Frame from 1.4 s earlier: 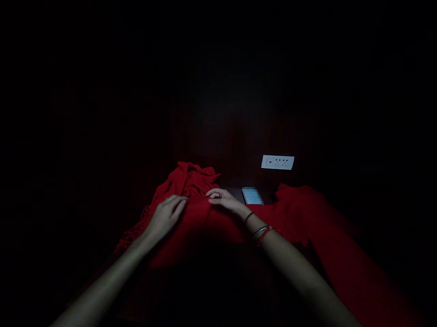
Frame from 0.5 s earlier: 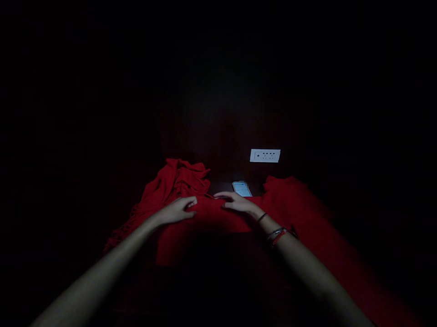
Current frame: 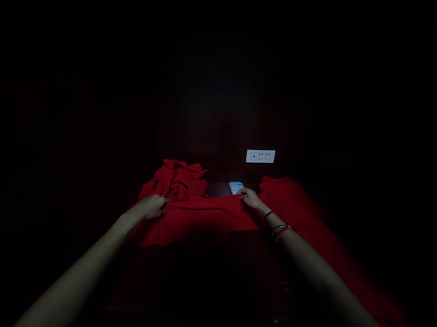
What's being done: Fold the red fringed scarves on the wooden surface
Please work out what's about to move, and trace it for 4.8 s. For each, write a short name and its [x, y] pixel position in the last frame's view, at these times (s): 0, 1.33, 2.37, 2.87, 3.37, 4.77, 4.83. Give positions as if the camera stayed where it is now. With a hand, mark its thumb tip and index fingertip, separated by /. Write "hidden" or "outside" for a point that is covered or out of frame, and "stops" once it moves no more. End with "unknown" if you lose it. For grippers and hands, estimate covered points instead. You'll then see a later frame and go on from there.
red fringed scarf: [207, 218] [231, 223] [236, 220] [230, 220] [235, 220] [227, 219] [226, 218]
left hand: [168, 206]/[171, 204] [198, 237]/[204, 220] [196, 221]/[201, 217] [207, 207]/[208, 199] [211, 206]/[213, 203] [208, 203]/[208, 205] [205, 207]/[207, 206]
right hand: [238, 198]/[233, 196] [271, 208]/[262, 200] [300, 201]/[295, 198] [258, 213]/[253, 211] [252, 201]/[248, 198] [249, 209]/[251, 208] [251, 211]/[252, 209]

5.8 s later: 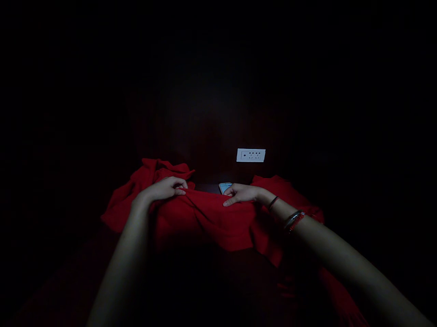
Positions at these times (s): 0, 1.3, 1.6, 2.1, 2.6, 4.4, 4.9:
red fringed scarf: [212, 218] [228, 218] [234, 214] [228, 214] [222, 202] [208, 216] [205, 213]
right hand: [224, 206]/[227, 206] [278, 176]/[279, 181] [265, 169]/[264, 172] [275, 210]/[270, 208] [297, 198]/[292, 198] [281, 190]/[280, 186] [299, 220]/[296, 215]

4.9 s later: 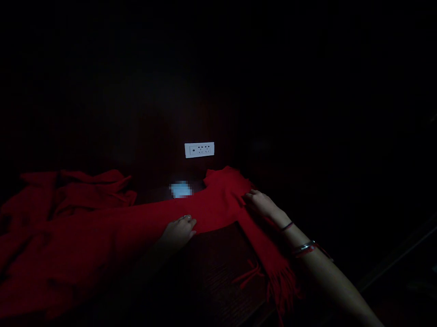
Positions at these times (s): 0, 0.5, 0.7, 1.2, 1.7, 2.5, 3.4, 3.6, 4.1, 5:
red fringed scarf: [150, 226] [148, 223] [147, 223] [149, 222] [163, 230] [167, 225] [162, 223] [163, 223] [161, 223] [158, 224]
left hand: [195, 231]/[197, 226] [178, 229]/[178, 234] [180, 231]/[178, 238] [186, 237]/[186, 231] [177, 206]/[174, 199] [171, 193]/[171, 195] [212, 211]/[214, 215] [213, 212]/[212, 213] [209, 205]/[211, 208] [198, 199]/[194, 191]
right hand: [248, 204]/[246, 200] [256, 210]/[252, 211] [262, 204]/[259, 202] [272, 208]/[271, 209] [242, 185]/[238, 183] [241, 171]/[239, 172] [247, 190]/[248, 194] [248, 191]/[249, 195] [248, 195]/[248, 197] [233, 177]/[233, 177]

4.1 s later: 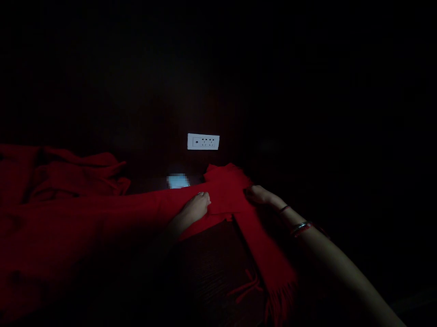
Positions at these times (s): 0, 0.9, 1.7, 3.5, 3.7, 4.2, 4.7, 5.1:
red fringed scarf: [154, 215] [150, 216] [160, 219] [162, 217] [162, 221] [167, 217] [164, 222] [163, 222]
left hand: [206, 202]/[209, 205] [195, 195]/[192, 185] [150, 191]/[150, 195] [144, 191]/[144, 195] [144, 193]/[150, 195] [171, 231]/[173, 222] [153, 244]/[160, 240] [152, 244]/[160, 240]
right hand: [248, 197]/[248, 198] [235, 175]/[235, 176] [216, 174]/[215, 172] [253, 166]/[255, 171] [244, 177]/[242, 176] [219, 224]/[215, 225] [219, 222]/[219, 222] [222, 219]/[222, 221]

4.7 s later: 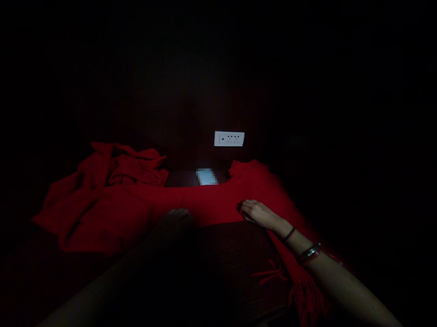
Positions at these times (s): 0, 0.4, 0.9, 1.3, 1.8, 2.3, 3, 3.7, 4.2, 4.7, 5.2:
red fringed scarf: [195, 207] [194, 207] [194, 207] [194, 207] [194, 207] [183, 210] [186, 209] [185, 209] [185, 209] [186, 208] [172, 212]
left hand: [186, 224]/[191, 222] [186, 223]/[192, 222] [191, 235]/[198, 217] [183, 237]/[189, 213] [143, 208]/[137, 190] [155, 232]/[160, 226] [147, 231]/[160, 224] [150, 217]/[155, 211] [102, 229]/[106, 207] [114, 201]/[110, 188] [90, 195]/[90, 192]
right hand: [242, 214]/[242, 214] [245, 211]/[245, 213] [244, 218]/[238, 216] [250, 218]/[244, 220] [222, 206]/[214, 207] [203, 226]/[197, 224] [216, 220]/[209, 220] [218, 223]/[210, 219] [167, 225]/[167, 227] [188, 191]/[186, 190] [188, 191]/[190, 193]

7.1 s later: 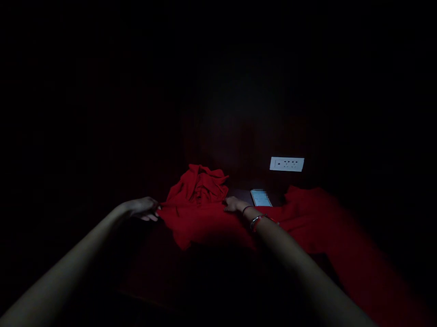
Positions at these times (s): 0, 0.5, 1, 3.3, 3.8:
red fringed scarf: [236, 227] [243, 210] [264, 216] [242, 201] [238, 204]
left hand: [162, 208]/[161, 212] [158, 177]/[158, 160] [200, 142]/[204, 141] [196, 175]/[189, 176] [204, 185]/[204, 177]
right hand: [226, 211]/[224, 206] [272, 160]/[269, 158] [287, 191]/[283, 173] [307, 190]/[308, 191] [278, 199]/[275, 200]

